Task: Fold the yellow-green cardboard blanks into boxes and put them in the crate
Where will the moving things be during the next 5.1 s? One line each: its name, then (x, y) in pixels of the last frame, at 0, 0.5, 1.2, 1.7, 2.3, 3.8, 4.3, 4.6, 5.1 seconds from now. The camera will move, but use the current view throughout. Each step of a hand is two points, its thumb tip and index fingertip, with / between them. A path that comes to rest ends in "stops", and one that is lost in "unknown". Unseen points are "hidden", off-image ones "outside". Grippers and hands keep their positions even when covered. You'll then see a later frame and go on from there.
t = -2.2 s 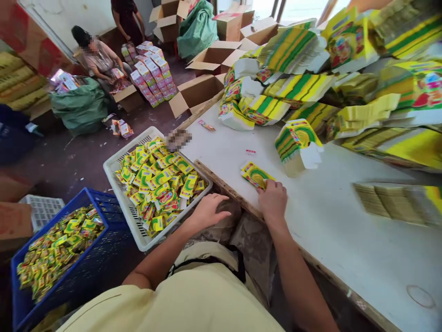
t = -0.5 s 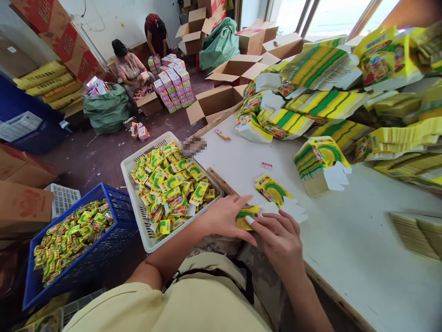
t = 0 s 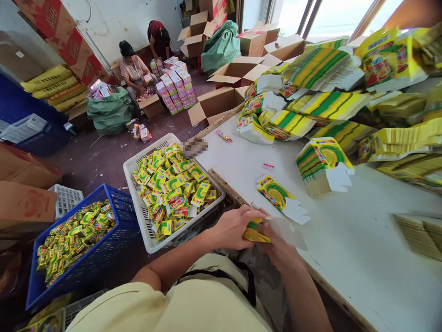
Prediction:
yellow-green cardboard box blank: (256, 231) (254, 225) (249, 220) (204, 181) hidden hidden hidden hidden hidden
yellow-green cardboard box blank: (278, 196) (278, 196) (278, 196) (283, 191) (250, 200) (254, 228) (255, 215) (248, 215) (251, 216)
left hand: (256, 244)/(264, 217) (254, 242)/(258, 212) (249, 234)/(251, 212) (211, 197)/(205, 179) (247, 208)/(249, 197) (253, 240)/(259, 213) (249, 228)/(249, 205) (245, 228)/(246, 208) (245, 228)/(249, 209)
right hand: (262, 221)/(256, 209) (255, 229)/(257, 210) (253, 230)/(248, 223) (274, 208)/(280, 197) (254, 215)/(269, 206) (257, 217)/(252, 205) (259, 220)/(258, 204) (256, 224)/(251, 217) (253, 226)/(250, 216)

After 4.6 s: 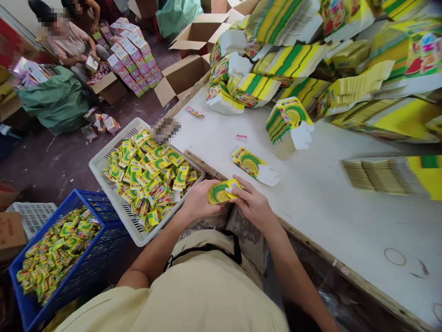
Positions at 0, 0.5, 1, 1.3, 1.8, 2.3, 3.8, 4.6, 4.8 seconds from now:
yellow-green cardboard box blank: (224, 192) (226, 192) (227, 193) (221, 191) (181, 177) hidden hidden hidden hidden
yellow-green cardboard box blank: (251, 164) (251, 164) (251, 164) (251, 164) (249, 164) (204, 183) (230, 204) (225, 197) (227, 195)
left hand: (224, 204)/(223, 185) (224, 203)/(226, 184) (225, 204)/(225, 186) (214, 200)/(213, 182) (190, 183)/(180, 168) (203, 172)/(213, 175) (232, 214)/(235, 192) (228, 211)/(227, 192) (227, 209)/(227, 191)
right hand: (233, 197)/(227, 192) (231, 200)/(227, 192) (232, 203)/(230, 195) (230, 195)/(234, 178) (255, 178)/(260, 170) (212, 205)/(218, 192) (236, 195)/(232, 182) (232, 203)/(227, 199) (231, 204)/(228, 199)

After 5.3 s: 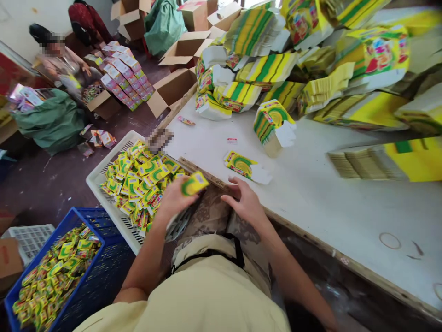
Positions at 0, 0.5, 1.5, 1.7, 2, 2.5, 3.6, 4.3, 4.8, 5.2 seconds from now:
yellow-green cardboard box blank: (195, 184) (184, 180) hidden hidden hidden hidden hidden hidden hidden hidden
yellow-green cardboard box blank: (242, 166) (241, 164) (216, 182) (218, 187) (216, 192) (223, 202) (222, 197) (144, 171) (154, 177) (154, 177)
yellow-green cardboard box blank: hidden hidden (234, 165) (234, 165) (234, 165) (234, 165) (234, 165) (233, 166) (205, 184) (193, 188)
left hand: (193, 194)/(187, 178) (195, 190)/(189, 176) (218, 185)/(212, 181) (212, 183)/(211, 182) (223, 214)/(215, 172) (231, 215)/(228, 184) (222, 209)/(221, 190) (163, 175)/(139, 166) (208, 189)/(213, 175) (187, 178)/(202, 181)
right hand: (225, 193)/(230, 178) (247, 176)/(249, 169) (221, 195)/(224, 192) (231, 191)/(229, 192) (232, 197)/(223, 197) (231, 191)/(224, 183) (226, 206)/(225, 201) (242, 174)/(242, 168) (220, 193)/(229, 185) (204, 210)/(208, 195)

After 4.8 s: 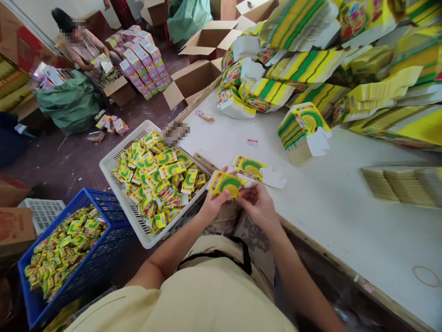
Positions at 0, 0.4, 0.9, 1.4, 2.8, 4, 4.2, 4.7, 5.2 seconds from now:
yellow-green cardboard box blank: (227, 184) (216, 187) (228, 190) (243, 189) (244, 197) (237, 196) stops
left hand: (229, 190)/(233, 176) (208, 176)/(221, 180) (240, 189)/(225, 182) (227, 184)/(220, 166) (252, 213)/(245, 179) (240, 214)/(237, 184) (240, 213)/(236, 186) (240, 212)/(240, 185) (239, 208)/(239, 181)
right hand: (238, 194)/(248, 188) (220, 211)/(226, 195) (230, 205)/(231, 198) (257, 196)/(253, 194) (257, 194)/(260, 180) (236, 206)/(235, 185) (240, 204)/(230, 192) (237, 205)/(230, 199) (240, 202)/(239, 182)

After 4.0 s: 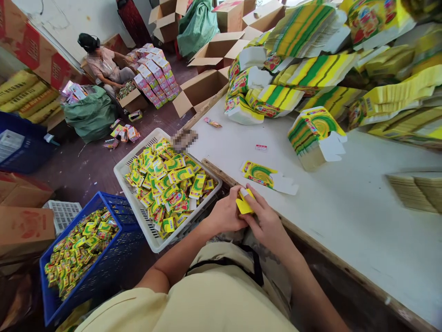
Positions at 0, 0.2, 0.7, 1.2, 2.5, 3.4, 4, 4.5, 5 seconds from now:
yellow-green cardboard box blank: (245, 202) (247, 202) (246, 202) (246, 201) (247, 201) (239, 194) (242, 191) (245, 197) (171, 177)
left hand: (249, 221)/(246, 190) (249, 220)/(244, 192) (249, 218)/(248, 191) (248, 215)/(247, 187) (244, 212)/(245, 192) (236, 203)/(228, 179) (234, 196)/(230, 187) (240, 203)/(234, 197) (185, 176)/(173, 168)
right hand: (245, 212)/(244, 191) (249, 210)/(239, 198) (246, 211)/(239, 205) (249, 208)/(248, 188) (248, 212)/(244, 200) (243, 201)/(246, 186) (253, 197)/(256, 179) (254, 188)/(256, 179) (270, 184)/(271, 176)

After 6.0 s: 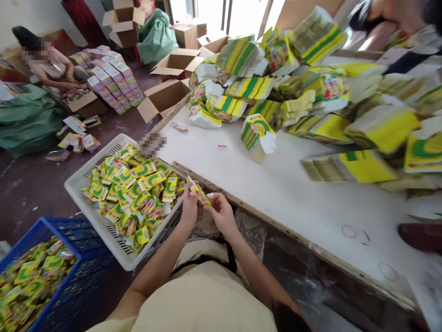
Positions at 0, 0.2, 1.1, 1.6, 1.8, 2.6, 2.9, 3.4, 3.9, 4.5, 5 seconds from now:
yellow-green cardboard box blank: (198, 192) (207, 193) (230, 197) (216, 203) (216, 206) (213, 210) (163, 186) hidden hidden hidden hidden
left hand: (193, 187)/(201, 188) (203, 188)/(204, 189) (233, 205)/(233, 179) (218, 211)/(219, 193) (217, 216)/(217, 199) (208, 216)/(216, 200) (171, 192)/(159, 177) (189, 204)/(182, 191) (190, 202)/(183, 191) (188, 203)/(183, 193) (173, 195)/(169, 189)
right hand: (204, 205)/(208, 199) (218, 197)/(218, 198) (229, 187)/(226, 177) (215, 209)/(212, 191) (216, 214)/(209, 208) (212, 218)/(211, 201) (263, 205)/(263, 199) (315, 212)/(313, 208) (319, 212)/(310, 210) (316, 213)/(308, 212) (300, 216)/(302, 215)

